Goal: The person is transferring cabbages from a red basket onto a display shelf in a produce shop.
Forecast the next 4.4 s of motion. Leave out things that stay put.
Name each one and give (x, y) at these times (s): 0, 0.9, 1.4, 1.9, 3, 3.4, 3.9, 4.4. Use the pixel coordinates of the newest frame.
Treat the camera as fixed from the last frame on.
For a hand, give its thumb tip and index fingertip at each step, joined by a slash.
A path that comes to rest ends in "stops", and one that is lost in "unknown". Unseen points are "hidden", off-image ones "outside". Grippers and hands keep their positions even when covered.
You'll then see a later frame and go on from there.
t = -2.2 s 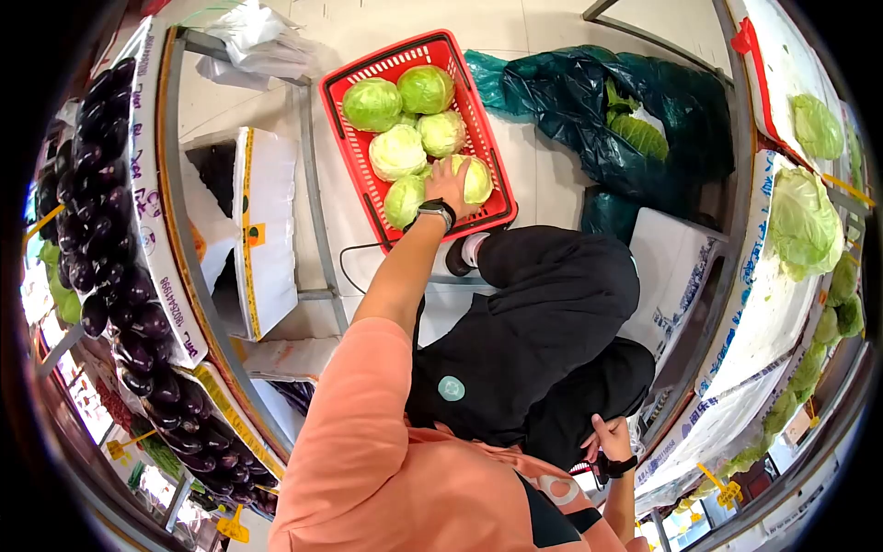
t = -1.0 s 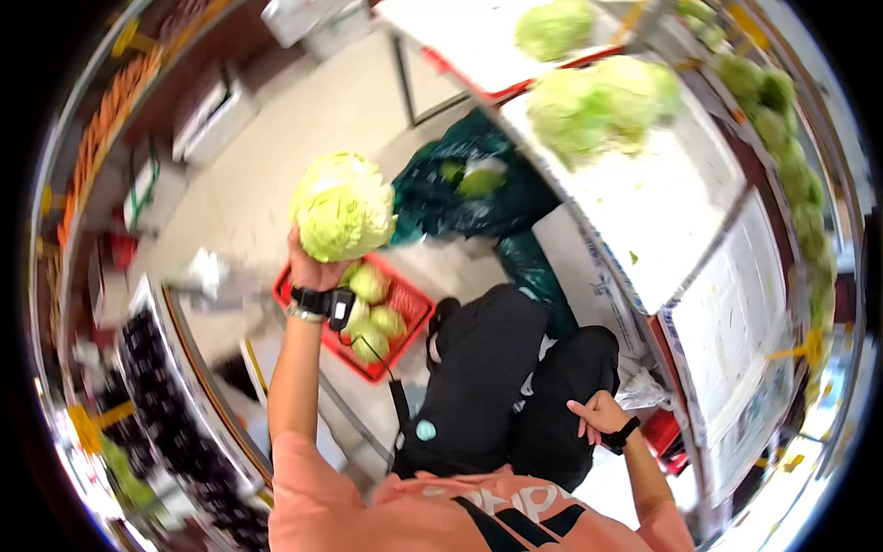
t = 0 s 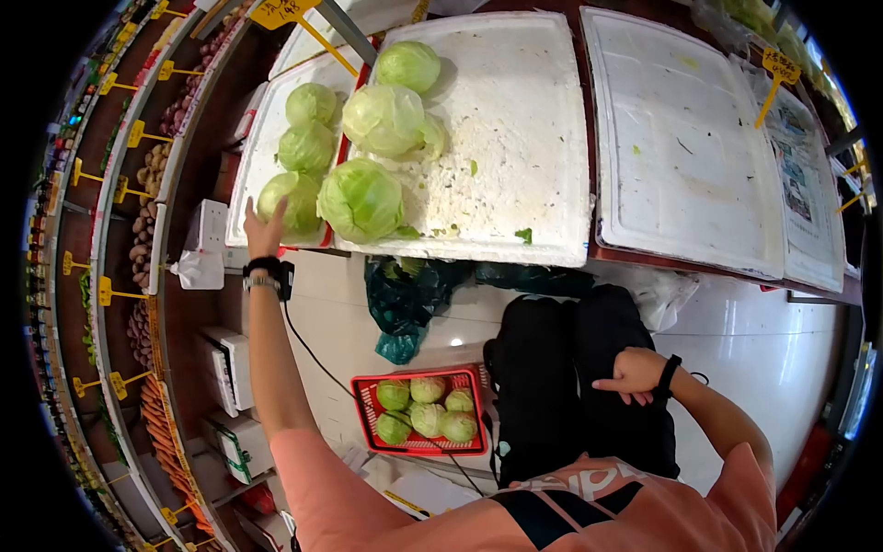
light green cabbage: (459, 426) (462, 421) (452, 427) (413, 388) (460, 381) (466, 384) (446, 205) (447, 194)
left hand: (287, 198)/(252, 199) (472, 427)/(440, 415) (446, 424)/(428, 424) (384, 391)/(394, 370) (395, 391)/(473, 350) (420, 458)/(467, 367) (485, 221)/(413, 169) (486, 192)/(416, 152)
right hand: (598, 383)/(635, 401) (583, 374)/(617, 394) (669, 373)/(670, 380) (518, 261)/(521, 263) (684, 432)/(698, 405) (653, 476)/(638, 433) (659, 468)/(645, 422) (660, 463)/(647, 413)

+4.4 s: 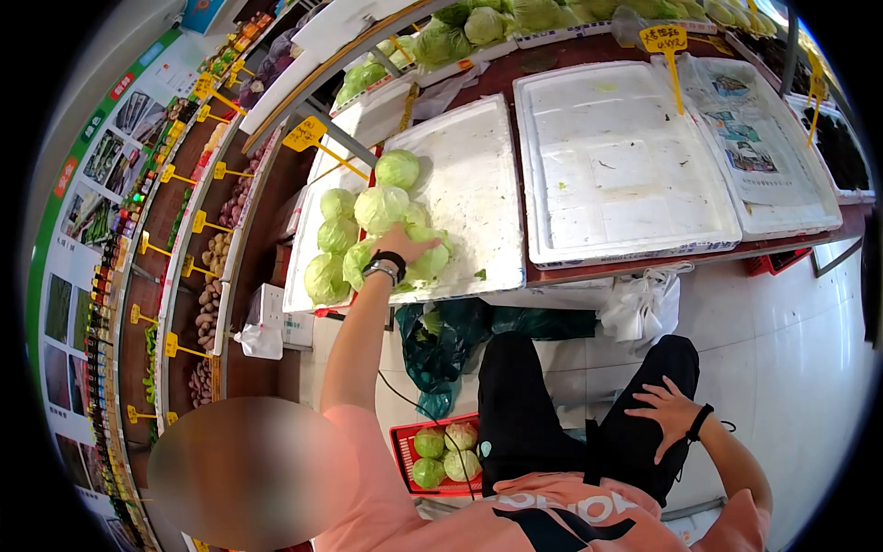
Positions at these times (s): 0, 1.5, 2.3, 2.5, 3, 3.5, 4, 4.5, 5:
green cabbage: (428, 473) (428, 473) (427, 469) (424, 468) (387, 462) (395, 355) (486, 250) (478, 246) (478, 246)
left hand: (441, 246)/(399, 228) (409, 443)/(398, 441) (436, 470)/(407, 464) (432, 469)/(406, 466) (362, 474)/(379, 460) (370, 388)/(364, 333) (482, 276)/(488, 221) (481, 263)/(453, 224) (405, 375)/(415, 366)
right hand: (655, 464)/(629, 413) (645, 456)/(610, 410) (632, 460)/(598, 412) (629, 461)/(597, 413) (638, 457)/(603, 408) (642, 458)/(610, 409) unknown

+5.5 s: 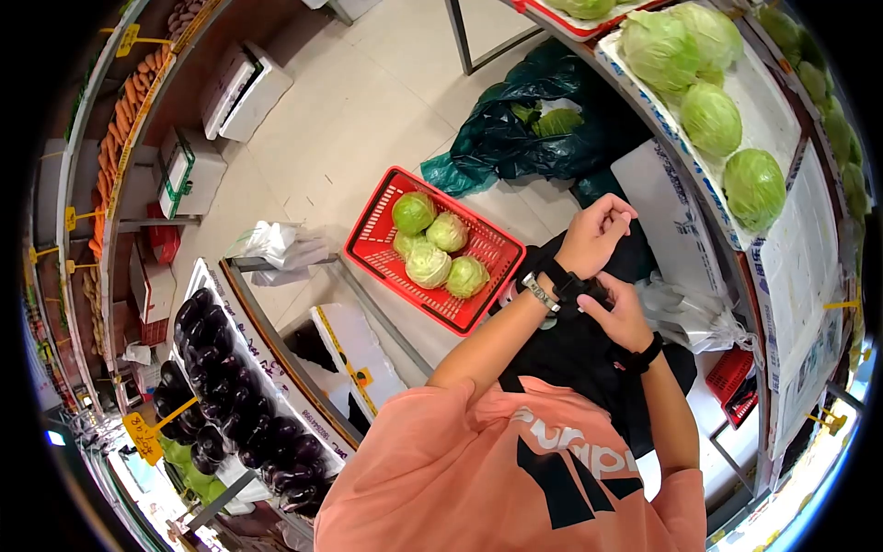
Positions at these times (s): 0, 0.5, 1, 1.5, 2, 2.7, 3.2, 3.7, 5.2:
bright green cabbage: (413, 213) (415, 209) (417, 212) (413, 211) (422, 193) (809, 128) (752, 105) stops
left hand: (625, 216)/(629, 216) (425, 206)/(400, 195) (432, 213)/(398, 194) (423, 223)/(398, 189) (370, 197)/(408, 181) unknown
right hand: (579, 299)/(581, 294) (590, 289)/(591, 295) (584, 268)/(586, 282) (586, 264)/(586, 278) (635, 311)/(638, 313) (664, 413)/(671, 425) (677, 407)/(671, 431) (682, 398)/(674, 425) (668, 378)/(674, 410)

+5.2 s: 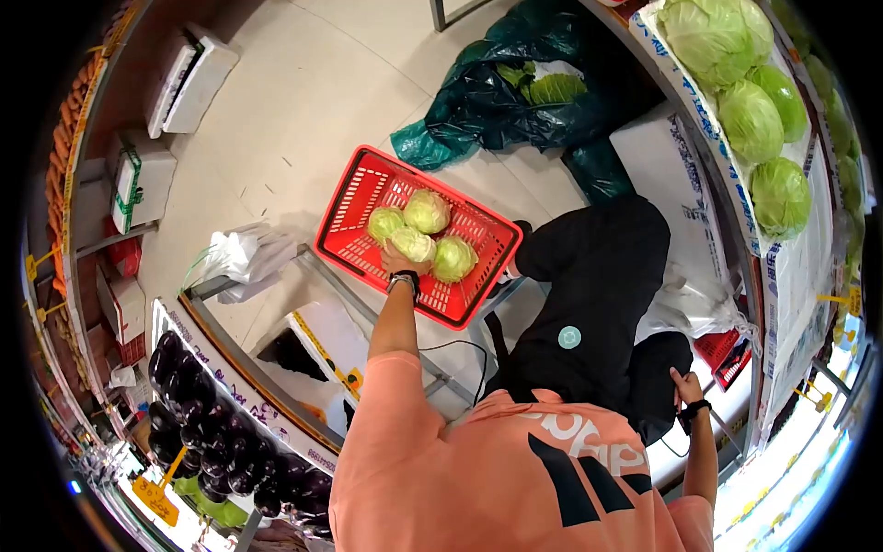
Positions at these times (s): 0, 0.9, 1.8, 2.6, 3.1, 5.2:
whitish cabbage: (410, 250) (423, 242) (695, 240) (831, 164) (792, 156) (810, 180)
left hand: (430, 268)/(385, 240) (436, 263)/(400, 229) (719, 253)/(758, 275) unknown
right hand: (673, 367)/(678, 398) (675, 365)/(679, 397) (685, 383)/(676, 411) (694, 384)/(678, 409) (696, 385)/(679, 409) (711, 385)/(690, 404)

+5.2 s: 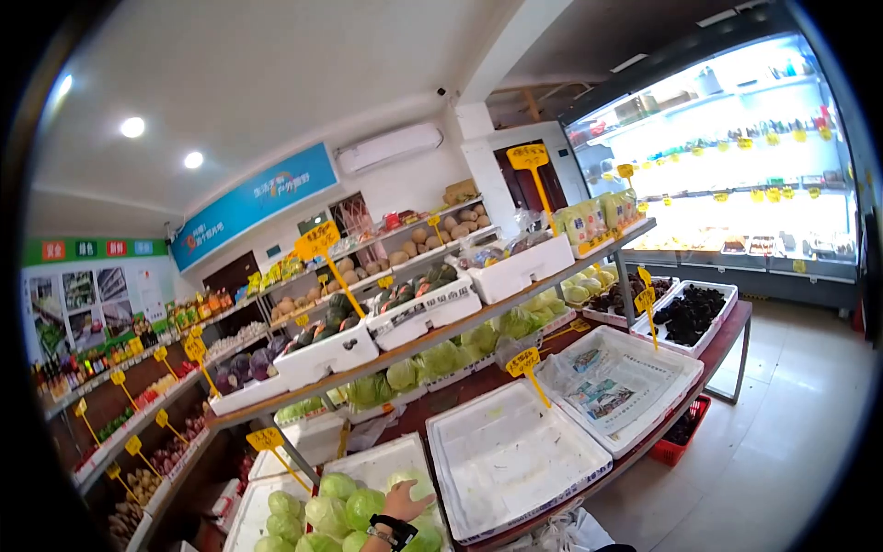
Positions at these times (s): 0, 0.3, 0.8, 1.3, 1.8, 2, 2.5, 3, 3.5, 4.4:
left hand: (435, 497)/(413, 482) outside unknown

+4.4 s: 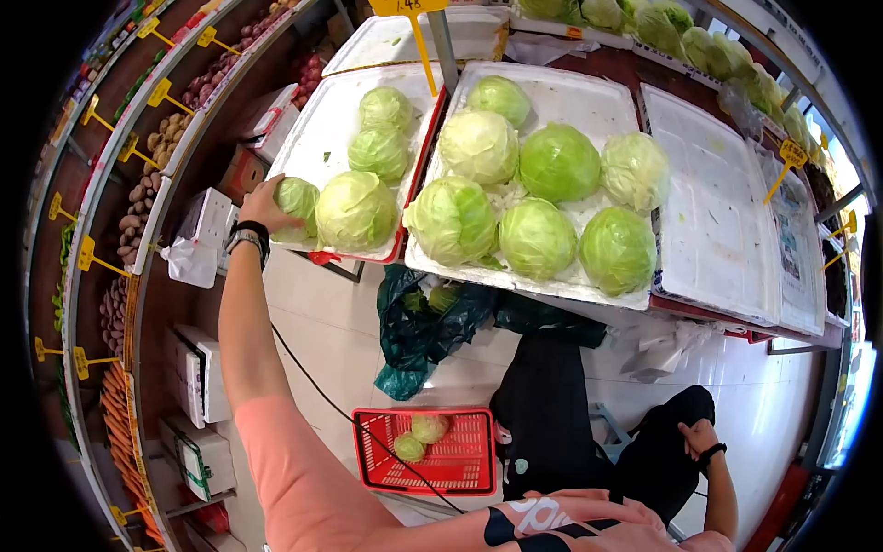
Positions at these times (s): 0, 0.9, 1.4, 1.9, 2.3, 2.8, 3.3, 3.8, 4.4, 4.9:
small pale cabbage: (429, 426) (429, 426) (429, 426) (428, 425) (434, 428) (432, 433) (430, 430) (252, 273) (308, 143) (326, 154)
left hand: (296, 227)/(281, 175) (305, 239)/(266, 197) (349, 404)/(331, 394) (438, 437)/(409, 422) (440, 421)/(415, 415) (440, 444)/(407, 430) (405, 462)/(409, 431) (220, 323)/(213, 286) (322, 143)/(295, 113) (342, 147)/(307, 116)
right hand: (682, 424)/(688, 450) (673, 416)/(683, 441) (662, 406)/(679, 427) (654, 411)/(674, 427) (667, 421)/(683, 438) (668, 417)/(685, 435) (678, 409)/(691, 434) (690, 410)/(696, 437) (703, 421)/(703, 448) (705, 421)/(705, 449)

